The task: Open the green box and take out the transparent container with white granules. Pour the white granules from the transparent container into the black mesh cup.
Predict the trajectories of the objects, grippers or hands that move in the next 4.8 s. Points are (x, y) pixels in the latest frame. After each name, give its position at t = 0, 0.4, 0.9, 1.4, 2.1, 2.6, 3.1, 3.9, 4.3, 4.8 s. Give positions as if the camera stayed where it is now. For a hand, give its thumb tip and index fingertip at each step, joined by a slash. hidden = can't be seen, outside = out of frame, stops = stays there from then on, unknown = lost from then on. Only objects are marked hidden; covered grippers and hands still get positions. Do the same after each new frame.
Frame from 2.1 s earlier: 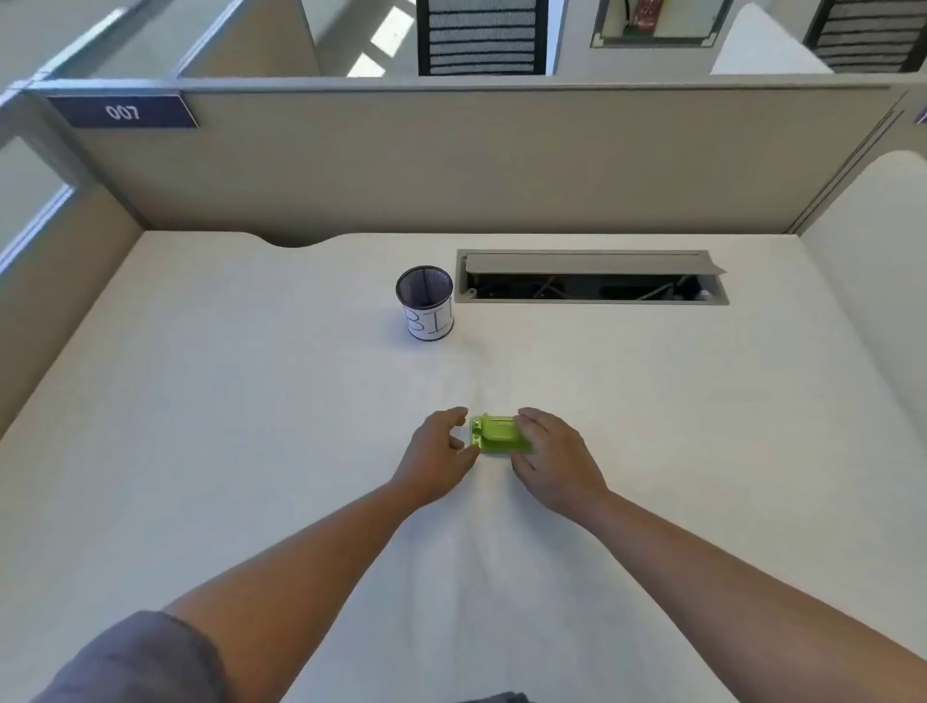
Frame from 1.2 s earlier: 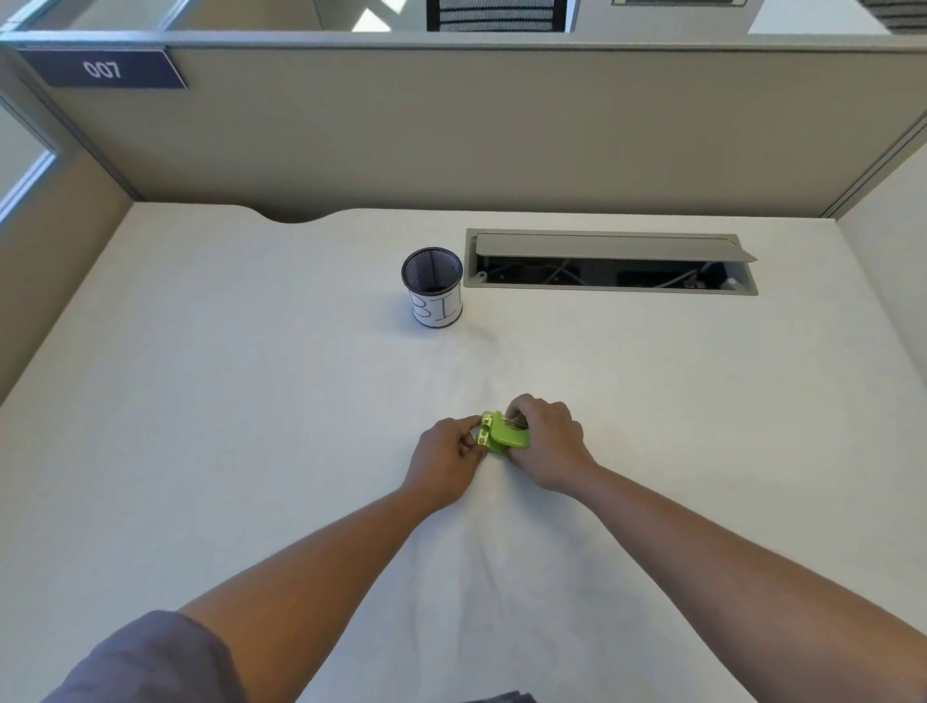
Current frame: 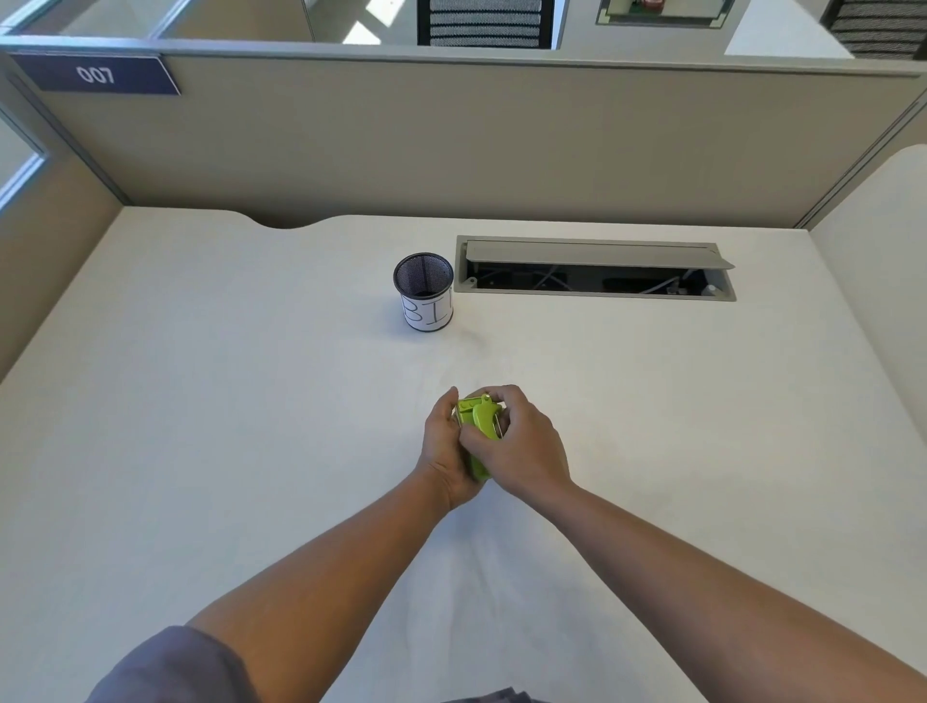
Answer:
green hole punch (box-like top): (479, 432) (480, 436) (487, 436) (489, 433) (488, 428) (488, 428) (496, 423) (530, 420) (536, 425) (538, 421)
left hand: (458, 394)/(500, 410) (466, 400)/(495, 410) (470, 402)/(499, 412) (471, 400)/(501, 409) (472, 396)/(505, 413) (471, 393)/(505, 411) (467, 390)/(508, 400) (452, 387)/(493, 395) stops
right hand: (463, 429)/(479, 397) (465, 431)/(486, 413) (470, 433)/(488, 415) (474, 429)/(493, 414) (477, 424)/(499, 412) (478, 421)/(498, 410) (497, 398)/(499, 400) (523, 404)/(530, 388) (524, 413)/(536, 391) (523, 417)/(539, 394)

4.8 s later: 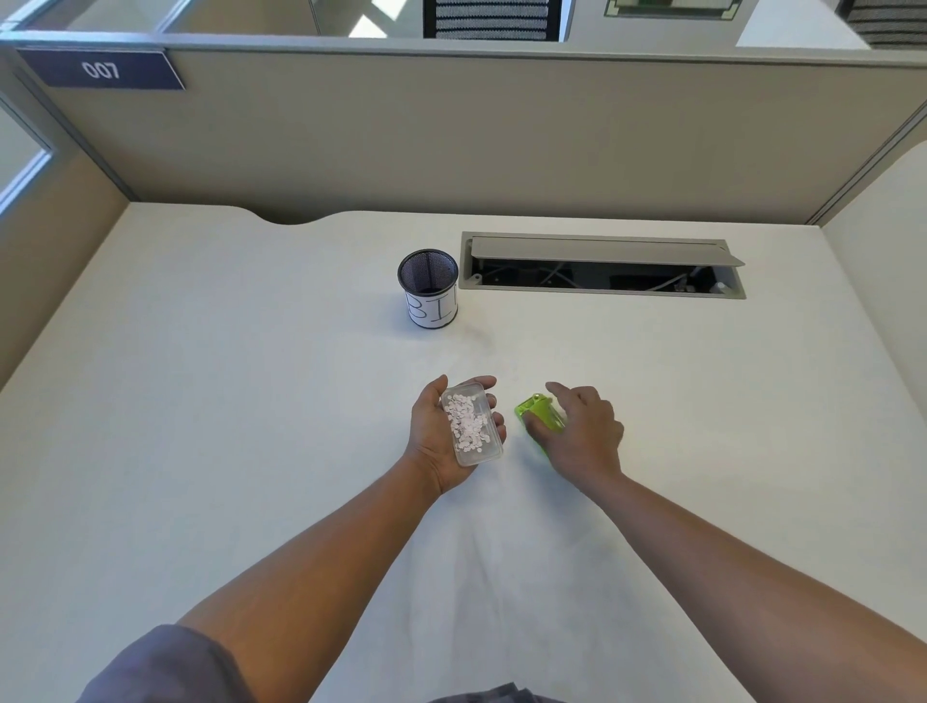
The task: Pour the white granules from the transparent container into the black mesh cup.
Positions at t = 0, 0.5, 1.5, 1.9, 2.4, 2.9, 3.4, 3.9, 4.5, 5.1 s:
transparent plastic container: (472, 423) (451, 380) (468, 333) (467, 284) (449, 265) (435, 265) (423, 275) (429, 273) (463, 260) (468, 334)
left hand: (455, 380)/(497, 387) (427, 347)/(465, 345) (427, 316)/(445, 311) (419, 307)/(403, 269) (446, 286)/(410, 237) (436, 285)/(424, 255) (442, 283)/(411, 243) (444, 284)/(411, 243) (442, 275)/(414, 235) (462, 343)/(449, 326)
right hand: (527, 415)/(544, 392) (483, 403)/(491, 391) (473, 366)/(492, 320) (478, 314)/(498, 275) (463, 283)/(465, 243) (439, 269)/(417, 243) (452, 271)/(440, 270) (461, 278)/(450, 275) (484, 286)/(492, 262) (481, 367)/(498, 337)

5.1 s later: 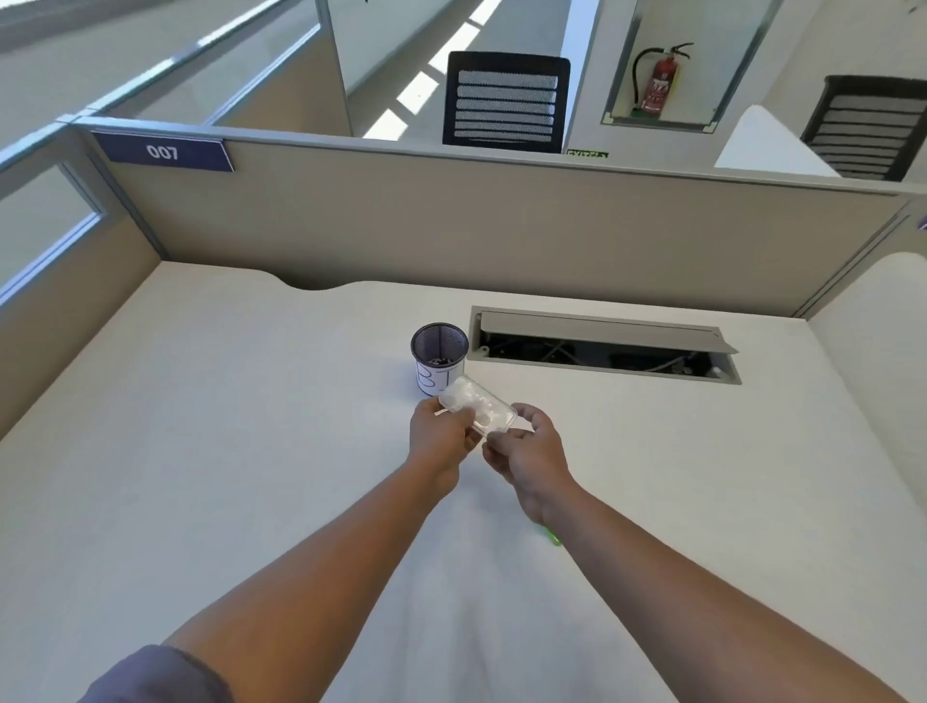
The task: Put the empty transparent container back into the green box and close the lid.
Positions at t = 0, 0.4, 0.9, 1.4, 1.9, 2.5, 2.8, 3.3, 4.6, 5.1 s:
green hole punch (box-like top): (553, 536) (553, 536) (541, 495) (538, 499) (526, 493) (521, 492) (523, 494) (514, 489) (508, 488) (517, 484)
transparent plastic container: (477, 407) (483, 463) (486, 502) (489, 509) (501, 499) (505, 493) (506, 479) hidden hidden hidden
left hand: (471, 416)/(459, 398) (473, 462)/(471, 450) (475, 495)/(478, 481) (477, 503)/(482, 488) (494, 497)/(500, 476) (521, 493)/(511, 468) (522, 503)/(520, 473) (509, 497)/(510, 465) (478, 459)/(485, 466) (510, 476)/(497, 462)
right hand: (489, 441)/(506, 411) (537, 482)/(545, 451) (539, 508)/(547, 466) (526, 495)/(542, 473) (523, 480)/(521, 474) (519, 474)/(516, 466) (517, 475)/(518, 462) (511, 479)/(515, 453) (542, 504)/(528, 483) (548, 502)/(534, 473)

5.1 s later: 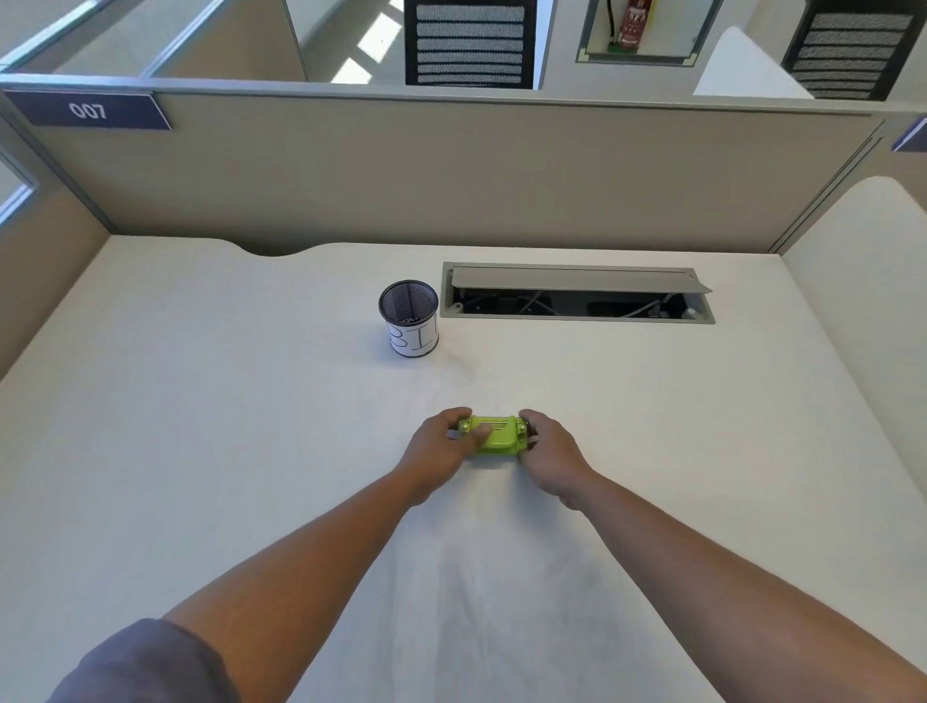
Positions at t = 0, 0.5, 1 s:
left hand: (486, 427)/(474, 416) (471, 458)/(471, 418) (482, 464)/(466, 408)
right hand: (525, 450)/(511, 424) (524, 452)/(521, 446) (529, 456)/(517, 441)

